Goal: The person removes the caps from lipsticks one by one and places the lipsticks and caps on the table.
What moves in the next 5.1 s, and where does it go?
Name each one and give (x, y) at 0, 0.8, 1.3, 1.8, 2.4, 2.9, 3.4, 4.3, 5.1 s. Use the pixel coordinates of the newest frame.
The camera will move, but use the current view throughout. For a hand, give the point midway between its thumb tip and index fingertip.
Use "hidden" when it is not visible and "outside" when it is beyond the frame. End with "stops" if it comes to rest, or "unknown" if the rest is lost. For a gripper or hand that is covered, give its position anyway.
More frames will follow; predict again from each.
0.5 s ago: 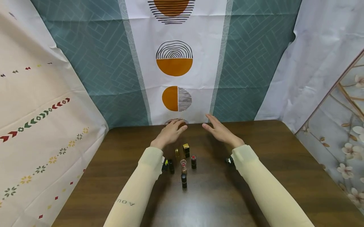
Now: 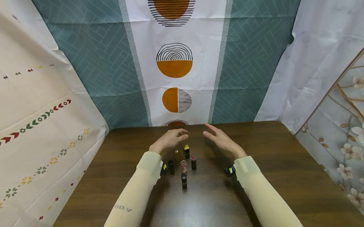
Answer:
square black and gold lipstick base: (187, 156) (187, 156) (187, 156) (187, 156) (188, 156) (192, 147) (195, 140) (200, 138) (200, 138)
square black and gold lipstick cap: (187, 149) (187, 149) (187, 149) (187, 149) (186, 148) (188, 138) (195, 130) (199, 129) (199, 128)
left hand: (186, 135) (189, 143) (189, 148) (189, 149) (188, 149) (191, 138) (197, 127) (200, 124) (200, 123)
right hand: (203, 128) (197, 137) (194, 141) (192, 144) (190, 146) (192, 142) (193, 137) (198, 135) (197, 136)

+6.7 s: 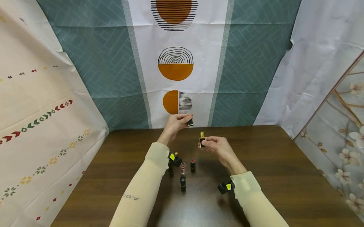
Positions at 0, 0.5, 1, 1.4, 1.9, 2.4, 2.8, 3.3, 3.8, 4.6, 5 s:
square black and gold lipstick base: (202, 142) (206, 138) (214, 136) (218, 136) (224, 136) (229, 139) (229, 149) (231, 154) stops
square black and gold lipstick cap: (190, 122) (195, 126) (202, 132) (207, 135) (214, 138) (222, 142) (223, 150) (225, 154) stops
left hand: (192, 117) (195, 120) (204, 125) (210, 128) (217, 132) (223, 138) (226, 148) (227, 152) (229, 153) (230, 151) (231, 147)
right hand: (201, 140) (203, 138) (212, 134) (217, 134) (223, 134) (227, 140) (228, 149) (232, 155) (232, 157) (230, 154) (230, 146)

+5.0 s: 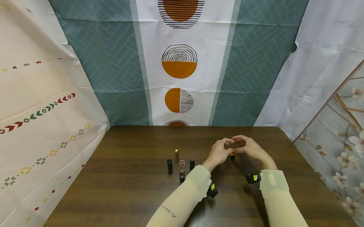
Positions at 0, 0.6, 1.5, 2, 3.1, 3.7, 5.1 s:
slim gold lipstick base: (177, 158) (177, 158) (177, 158) (177, 158) (177, 158) (177, 158) (185, 150)
rounded gold lipstick cap: (176, 153) (176, 153) (176, 153) (176, 153) (176, 153) (176, 153) (180, 143)
left hand: (232, 146) (230, 138) (190, 128) (181, 135) (180, 144) (180, 150) (181, 139)
right hand: (231, 145) (228, 134) (210, 144) (202, 145) (190, 147) (189, 147) (183, 147)

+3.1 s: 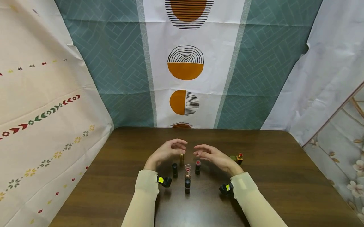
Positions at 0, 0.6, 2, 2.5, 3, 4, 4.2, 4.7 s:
slim gold lipstick base: (182, 162) (182, 162) (191, 154) (191, 146) (191, 144) (191, 143) stops
rounded gold lipstick cap: (182, 157) (182, 157) (186, 147) (187, 140) (188, 137) stops
left hand: (185, 148) (185, 153) (187, 143) (188, 139) (189, 136) (188, 134) stops
right hand: (195, 151) (195, 151) (188, 151) (189, 147) (189, 145) stops

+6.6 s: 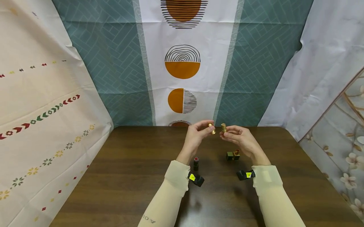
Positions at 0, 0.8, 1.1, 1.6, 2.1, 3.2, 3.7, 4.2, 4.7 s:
slim gold lipstick base: (224, 129) (232, 132) (236, 136) (240, 147) (242, 156) (241, 161) stops
rounded gold lipstick cap: (212, 129) (227, 140) (228, 144) (232, 151) (232, 155) (233, 162) stops
left hand: (213, 125) (229, 138) (229, 141) (234, 148) (235, 154) (235, 163) (235, 163) (236, 157) (235, 147)
right hand: (222, 133) (232, 136) (235, 140) (239, 150) (241, 159) (240, 165) (240, 166) (241, 159) (237, 140)

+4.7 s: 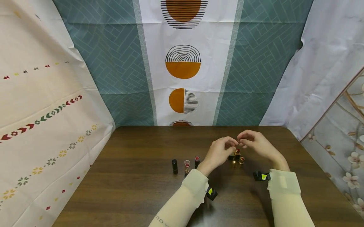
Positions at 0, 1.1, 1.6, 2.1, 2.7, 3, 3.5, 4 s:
left hand: (235, 146) (207, 142) (203, 148) (196, 161) (192, 177) (191, 180) (190, 181) (192, 177)
right hand: (237, 140) (219, 141) (214, 145) (211, 154) (209, 164) (207, 168) (206, 171) (205, 171)

